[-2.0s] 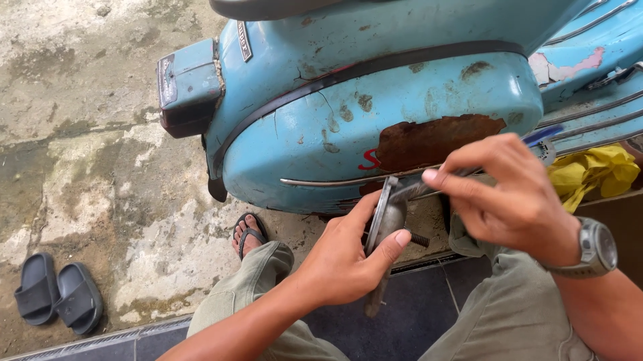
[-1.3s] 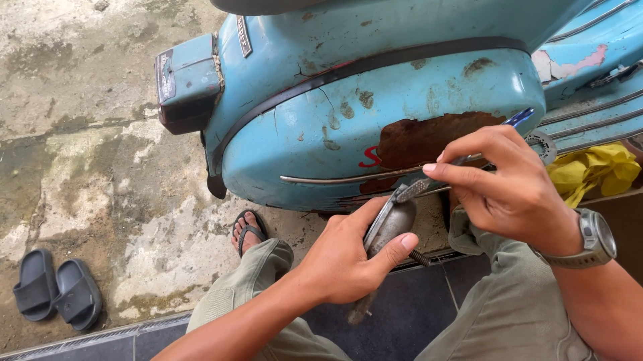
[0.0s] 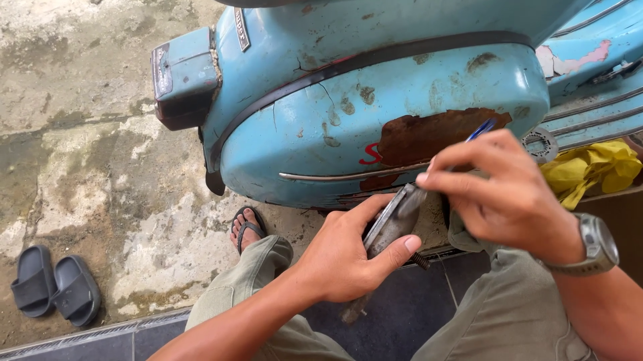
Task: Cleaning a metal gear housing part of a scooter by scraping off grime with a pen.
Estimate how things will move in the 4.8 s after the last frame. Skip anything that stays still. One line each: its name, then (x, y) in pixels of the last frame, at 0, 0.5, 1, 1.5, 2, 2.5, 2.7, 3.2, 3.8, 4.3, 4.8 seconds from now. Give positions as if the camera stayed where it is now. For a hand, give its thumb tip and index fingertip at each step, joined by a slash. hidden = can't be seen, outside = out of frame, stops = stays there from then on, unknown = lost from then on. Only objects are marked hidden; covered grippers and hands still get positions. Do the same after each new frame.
pen-like toothbrush with blue-tipped handle: (442, 166) (437, 178) (437, 181) (477, 155) (474, 157) (491, 148) (503, 146) (511, 146) (470, 157) (474, 161) (484, 178)
left hand: (415, 241)/(410, 205) (420, 246)/(411, 203) (417, 246)/(411, 203) (411, 249)/(407, 200) (406, 246)/(397, 197) (406, 248)/(395, 196) (405, 246)/(395, 195) (406, 246)/(396, 195) (405, 248)/(397, 195) (400, 260)/(407, 215) (412, 248)/(410, 224)
right hand: (451, 173)/(426, 180) (441, 190)/(414, 191) (442, 197)/(414, 198) (468, 156)/(446, 159) (474, 175)/(430, 176) (483, 171)/(433, 170) (486, 166)/(442, 162) (486, 166)/(441, 164) (473, 169)/(434, 171) (470, 178)/(442, 177) (464, 187)/(443, 183)

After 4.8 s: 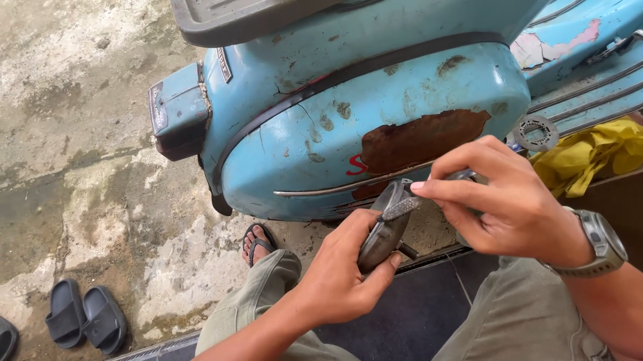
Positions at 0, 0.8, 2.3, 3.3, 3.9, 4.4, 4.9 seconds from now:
round gray metal gear housing: (385, 231) (373, 230) (372, 223) (372, 230) stops
pen-like toothbrush with blue-tipped handle: (454, 182) (442, 187) (464, 161) (454, 169) (462, 155) (434, 173) (428, 178)
left hand: (396, 256)/(393, 231) (386, 254)/(382, 226) (381, 242)/(370, 204) (345, 225)/(360, 192) (338, 223)/(358, 192) stops
right hand: (437, 192)/(415, 190) (430, 197)/(412, 196) (440, 164)/(435, 163) (441, 173)/(428, 173) (442, 160)/(436, 158) (435, 181)/(424, 178) (441, 190)/(416, 190)

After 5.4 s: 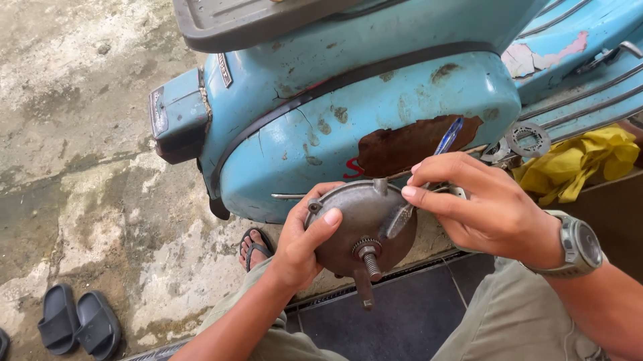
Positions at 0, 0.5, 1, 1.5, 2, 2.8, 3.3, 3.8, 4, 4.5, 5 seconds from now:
round gray metal gear housing: (365, 230) (367, 229) (364, 227) (360, 223) (354, 217) (351, 213) (349, 210) (346, 208) (344, 205) (346, 197) (344, 194)
pen-like toothbrush with blue-tipped handle: (425, 178) (433, 174) (447, 154) (447, 148) (444, 155) (440, 158) (424, 178) (429, 169) (455, 139) (439, 166) (455, 152)
left hand: (334, 214)/(350, 190) (319, 188)/(347, 187) (311, 187)/(341, 183) (307, 183)/(336, 180) (294, 179)/(332, 174) (288, 178)/(327, 174) (286, 177)/(327, 170) (278, 175)/(320, 170) (275, 176)/(315, 169) (266, 183)/(309, 163) (268, 178)/(309, 159)
right hand: (436, 197)/(410, 194) (439, 187)/(415, 185) (442, 165)/(427, 161) (443, 162)/(426, 162) (437, 168)/(423, 160) (434, 170)/(419, 163) (424, 193)/(404, 189) (426, 178)/(409, 171) (447, 151)/(433, 142) (426, 174)/(417, 170) (434, 159)/(430, 154)

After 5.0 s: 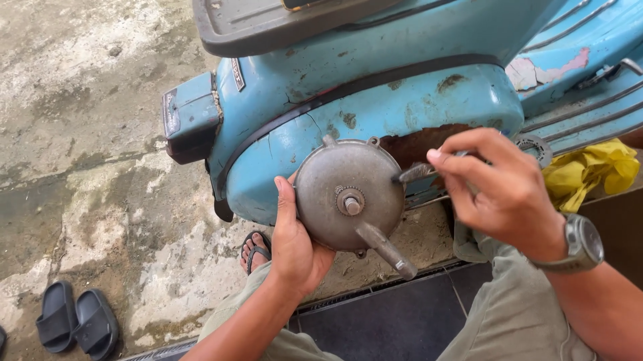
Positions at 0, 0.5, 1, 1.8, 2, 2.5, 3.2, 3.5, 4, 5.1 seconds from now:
round gray metal gear housing: (350, 197) (350, 198) (343, 198) (343, 198) (339, 197) (346, 198) (344, 200) (330, 191) (348, 182) (344, 183)
pen-like toothbrush with blue-tipped handle: (459, 157) (439, 170) (464, 152) (427, 185) (466, 151) (451, 155) (440, 180) (461, 179) (487, 153) (445, 111)
left hand: (277, 180)/(316, 162) (279, 181)/(321, 162) (271, 180)/(311, 167) (299, 187)/(313, 172) (295, 187)/(311, 171) (324, 211)/(326, 167) (304, 197)/(325, 171) (261, 190)/(301, 160) (297, 188)/(321, 162) (299, 180)/(284, 167)
right hand: (438, 164)/(435, 159) (427, 179)/(418, 177) (443, 158)/(440, 149) (413, 195)/(402, 195) (447, 156)/(441, 156) (431, 166)/(422, 162) (432, 186)/(417, 181) (443, 187)/(442, 179) (465, 161)/(461, 147) (445, 121)/(424, 116)

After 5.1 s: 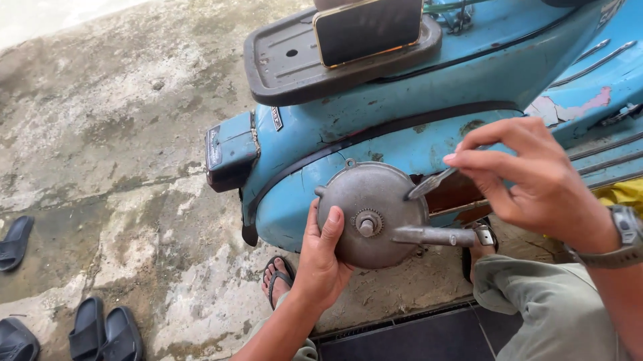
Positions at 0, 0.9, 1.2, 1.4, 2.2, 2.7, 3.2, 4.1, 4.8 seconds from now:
pen-like toothbrush with blue-tipped handle: (468, 159) (447, 178) (444, 187) (464, 171) (455, 174) (448, 189) (445, 197) (455, 187) (450, 224)
left hand: (333, 212)/(315, 198) (342, 212)/(344, 194) (340, 214)/(343, 195) (341, 213)/(347, 194) (337, 212)/(338, 193) (335, 212)/(338, 193) (338, 211)/(341, 192) (330, 210)/(336, 191) (322, 200)/(337, 186)
right hand: (468, 167)/(449, 163) (448, 188)/(431, 177) (446, 201)/(427, 186) (459, 177)/(447, 168) (451, 184)/(439, 174) (447, 205)/(435, 188) (445, 213)/(431, 195) (454, 196)/(442, 184) (441, 232)/(429, 221)

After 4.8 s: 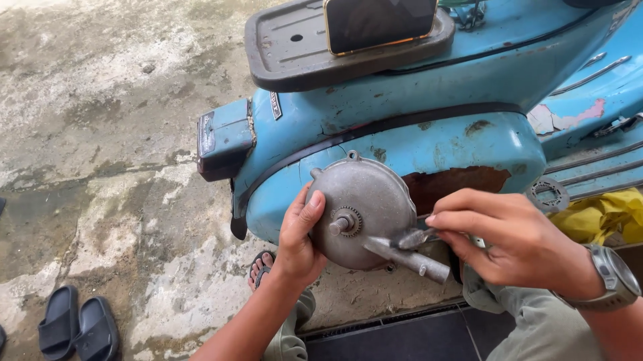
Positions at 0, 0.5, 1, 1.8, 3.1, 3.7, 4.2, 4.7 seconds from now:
round gray metal gear housing: (362, 215) (361, 218) (359, 218) (359, 220) (364, 221) (374, 223) stops
pen-like toothbrush with blue-tipped handle: (453, 228) (461, 212) (463, 208) (473, 188) (445, 222) (452, 193) (447, 200) (438, 205)
left hand: (319, 196)/(334, 182) (320, 201)/(334, 185) (317, 202)/(329, 184) (322, 205)/(332, 185) (331, 207)/(338, 191) (346, 205)/(357, 201) (344, 207)/(356, 198) (340, 207)/(355, 198)
right hand: (444, 235)/(432, 223) (443, 218)/(435, 210) (447, 210)/(436, 205) (454, 193)/(453, 180) (441, 228)/(425, 219) (454, 198)/(433, 196) (455, 210)/(427, 207) (445, 220)/(422, 210)

